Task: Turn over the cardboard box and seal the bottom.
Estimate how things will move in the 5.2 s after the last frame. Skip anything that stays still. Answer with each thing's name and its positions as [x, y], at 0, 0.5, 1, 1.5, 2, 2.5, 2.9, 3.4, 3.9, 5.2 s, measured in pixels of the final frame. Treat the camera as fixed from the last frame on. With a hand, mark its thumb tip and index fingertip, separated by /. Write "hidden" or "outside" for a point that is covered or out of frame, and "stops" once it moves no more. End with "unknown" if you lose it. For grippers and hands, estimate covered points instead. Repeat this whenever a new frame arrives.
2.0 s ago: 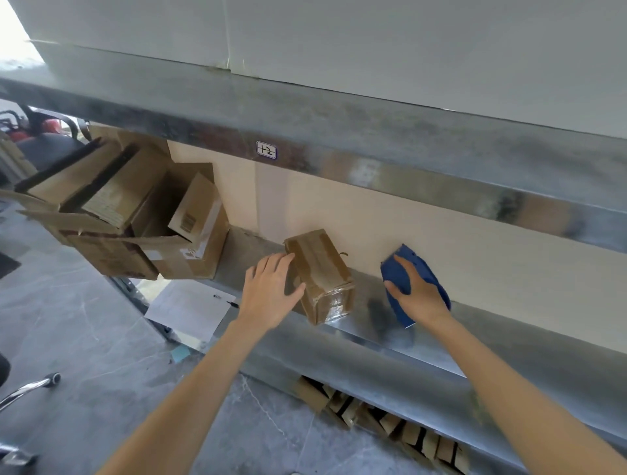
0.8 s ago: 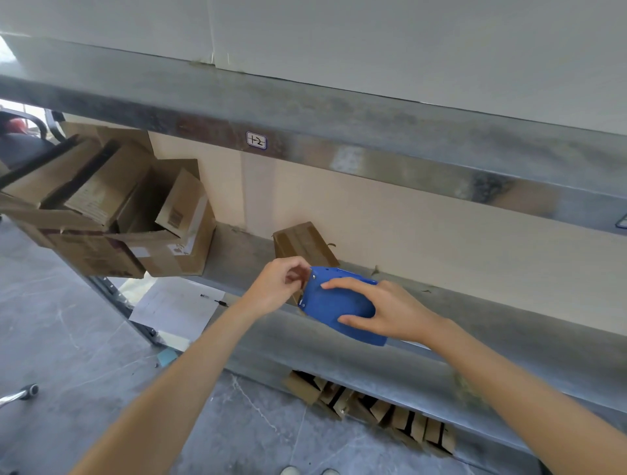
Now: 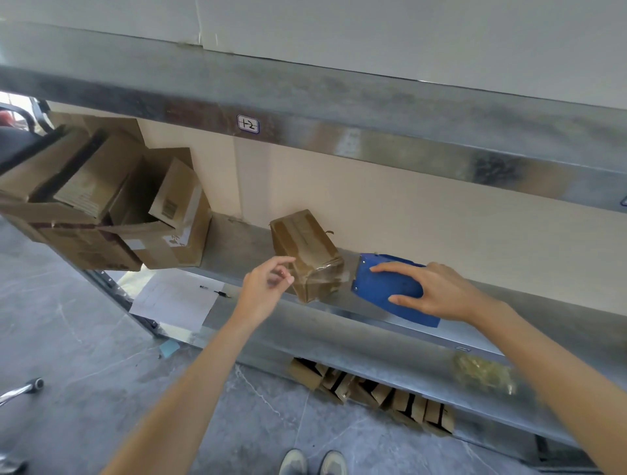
small taped cardboard box: [307, 255] [307, 255] [307, 255] [307, 255] [300, 246] [295, 243] [279, 244] [285, 239] stops
blue tape dispenser: [396, 289] [394, 289] [392, 290] [391, 289] [390, 287] [385, 279] [353, 276] [368, 281] [357, 275] [366, 265]
left hand: [290, 277]/[296, 262] [293, 278]/[299, 261] [299, 281]/[302, 263] [296, 272]/[298, 266] [301, 283]/[298, 257] [312, 286]/[297, 255] [278, 286]/[282, 252] [279, 284]/[282, 252] [281, 284]/[283, 251] [290, 284]/[284, 250]
right hand: [390, 294]/[373, 266] [387, 296]/[371, 267] [384, 295]/[368, 268] [383, 293]/[368, 265] [381, 292]/[366, 264] [374, 283]/[359, 256] [345, 290]/[327, 258] [365, 293]/[347, 265] [342, 279]/[327, 252] [357, 269]/[363, 233]

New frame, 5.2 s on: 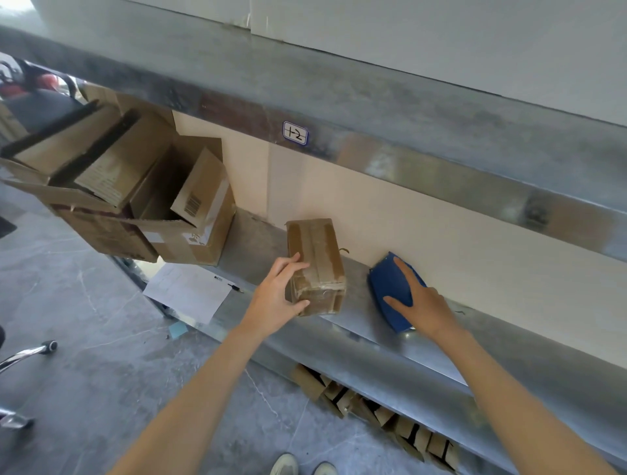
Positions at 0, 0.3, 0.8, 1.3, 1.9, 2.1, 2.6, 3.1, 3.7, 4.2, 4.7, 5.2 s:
left hand: [311, 303]/[310, 265] [313, 299]/[309, 262] [312, 294]/[309, 260] [315, 291]/[310, 264] [300, 282]/[311, 265] [298, 281]/[311, 263] [295, 286]/[309, 262] [296, 281]/[308, 264] [319, 298]/[311, 263] [327, 290]/[314, 267] [337, 304]/[320, 271] [316, 297]/[305, 248]
right hand: [386, 295]/[398, 257] [375, 281]/[381, 248] [327, 293]/[327, 263] [325, 291]/[327, 266] [339, 273]/[326, 265] [341, 275]/[328, 266] [351, 283]/[329, 266] [341, 275]/[330, 267] [337, 290]/[329, 264] [337, 291]/[334, 267] [350, 287]/[339, 261] [332, 286]/[341, 257]

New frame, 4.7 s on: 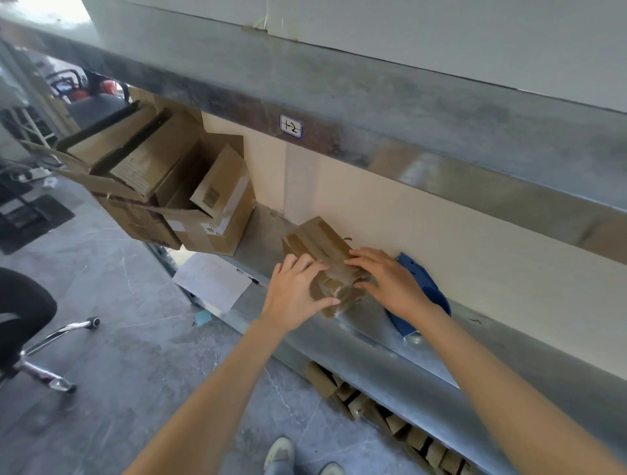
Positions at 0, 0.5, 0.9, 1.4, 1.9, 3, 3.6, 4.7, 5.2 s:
small taped cardboard box: [324, 265] [314, 255] [307, 254] [304, 260] [303, 257] [300, 262] [326, 259] [335, 272] [335, 272]
left hand: [340, 300]/[327, 267] [318, 291]/[314, 243] [313, 291]/[313, 243] [305, 258]/[301, 234] [311, 260]/[307, 234] [306, 298]/[289, 244] [329, 290]/[314, 255] [314, 291]/[300, 256] [302, 295]/[289, 262]
right hand: [356, 284]/[346, 258] [335, 282]/[349, 254] [328, 268]/[346, 252] [348, 265]/[346, 237] [331, 250]/[340, 238] [331, 263]/[346, 249] [336, 296]/[342, 262] [394, 307]/[399, 269] [403, 303]/[403, 258]

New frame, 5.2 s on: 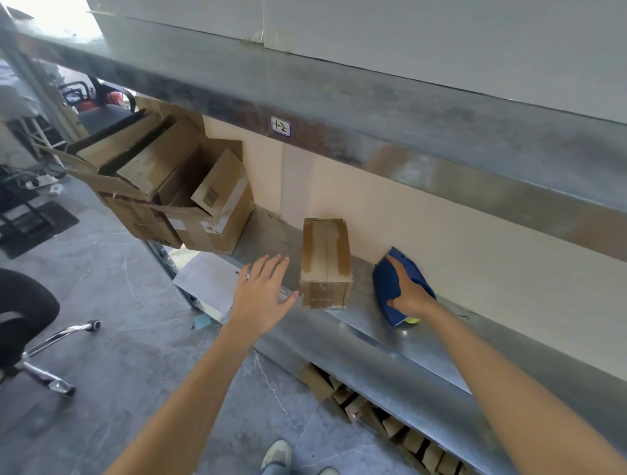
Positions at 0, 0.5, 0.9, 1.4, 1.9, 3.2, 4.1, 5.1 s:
blue tape dispenser: [404, 286] [404, 285] [414, 286] [357, 278] [345, 296] [391, 306] stops
left hand: [295, 289]/[283, 258] [297, 280]/[289, 251] [310, 287]/[306, 258] [302, 259]/[309, 237] [296, 279]/[315, 270] [292, 280]/[301, 269] [297, 280]/[300, 274] [302, 284]/[312, 267]
right hand: [392, 298]/[392, 256] [397, 289]/[391, 253] [406, 291]/[394, 255] [350, 287]/[335, 249] [340, 309]/[320, 275] [383, 313]/[363, 278] stops

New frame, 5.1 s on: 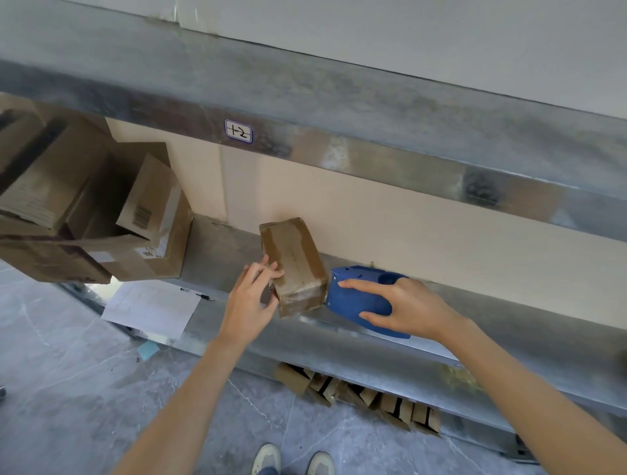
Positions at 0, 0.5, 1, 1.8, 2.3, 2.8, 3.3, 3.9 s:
small taped cardboard box: [294, 266] [292, 265] [273, 264] [277, 261] [277, 262] [281, 266] [281, 264] [278, 262]
blue tape dispenser: [369, 300] [370, 296] [342, 295] [348, 292] [347, 291] [352, 280] [355, 275] [358, 270]
left hand: [272, 295]/[281, 275] [299, 308]/[285, 273] [265, 299]/[268, 266] [267, 300]/[268, 267] [269, 298]/[270, 266] [275, 298]/[276, 266] [273, 298]/[273, 265] [273, 290]/[272, 261]
right hand: [363, 307]/[341, 277] [361, 301]/[340, 271] [334, 309]/[314, 274] [335, 300]/[318, 266] [325, 298]/[312, 266] [345, 283]/[339, 248] [346, 280]/[351, 243] [287, 297]/[289, 261]

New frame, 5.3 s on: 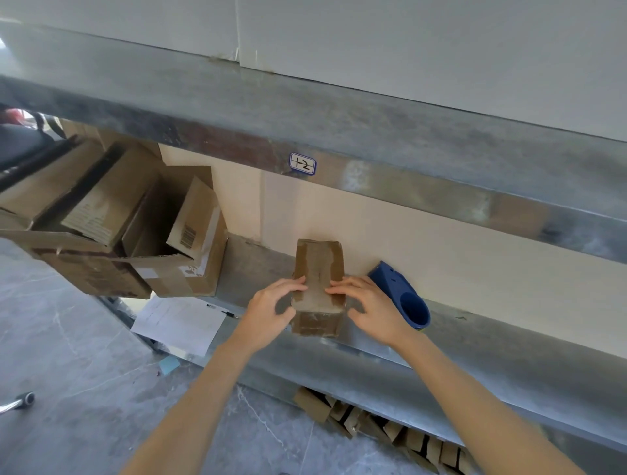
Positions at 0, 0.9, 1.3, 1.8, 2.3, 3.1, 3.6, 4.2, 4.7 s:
small taped cardboard box: [318, 287] [318, 286] [318, 287] [318, 287] [318, 286] [302, 288] [312, 295] [307, 286] [308, 282]
left hand: [288, 307]/[308, 288] [315, 314]/[309, 287] [312, 321]/[308, 291] [301, 319]/[308, 288] [305, 315]/[308, 287] [295, 315]/[261, 276] [286, 320]/[267, 266] [292, 272]/[271, 249] [288, 265]/[282, 251]
right hand: [352, 307]/[327, 289] [322, 311]/[327, 290] [317, 317]/[328, 293] [326, 317]/[328, 291] [336, 314]/[327, 288] [294, 325]/[291, 297] [333, 308]/[330, 262] [321, 277]/[333, 258] [317, 268]/[327, 251]

